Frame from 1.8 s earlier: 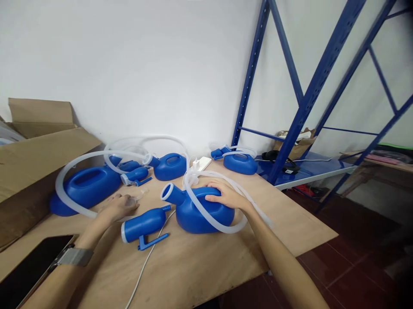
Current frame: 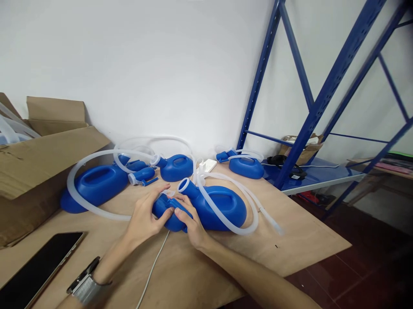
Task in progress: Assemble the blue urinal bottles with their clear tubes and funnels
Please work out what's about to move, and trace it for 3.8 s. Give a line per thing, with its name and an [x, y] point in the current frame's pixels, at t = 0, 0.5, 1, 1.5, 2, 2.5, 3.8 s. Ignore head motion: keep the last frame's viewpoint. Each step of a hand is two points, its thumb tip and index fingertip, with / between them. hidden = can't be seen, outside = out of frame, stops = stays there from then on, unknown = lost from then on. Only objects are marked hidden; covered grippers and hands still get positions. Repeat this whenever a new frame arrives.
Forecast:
blue funnel with handle: [170, 214] [164, 215] [170, 220] [161, 222] [164, 222] [168, 223] [173, 228]
translucent white funnel cap: [163, 194] [150, 194] [154, 199] [147, 203] [150, 204] [154, 206] [160, 212]
left hand: [171, 205]/[169, 186] [164, 205]/[153, 190] [167, 207]/[157, 193] [162, 197]/[158, 199] [164, 197]/[167, 200] [168, 200]/[169, 192] [175, 206]/[175, 205]
right hand: [173, 207]/[165, 198] [180, 200]/[164, 196] [185, 202]/[168, 196] [172, 204]/[163, 201] [173, 204]/[168, 199] [166, 212]/[171, 204] [174, 213]/[176, 213]

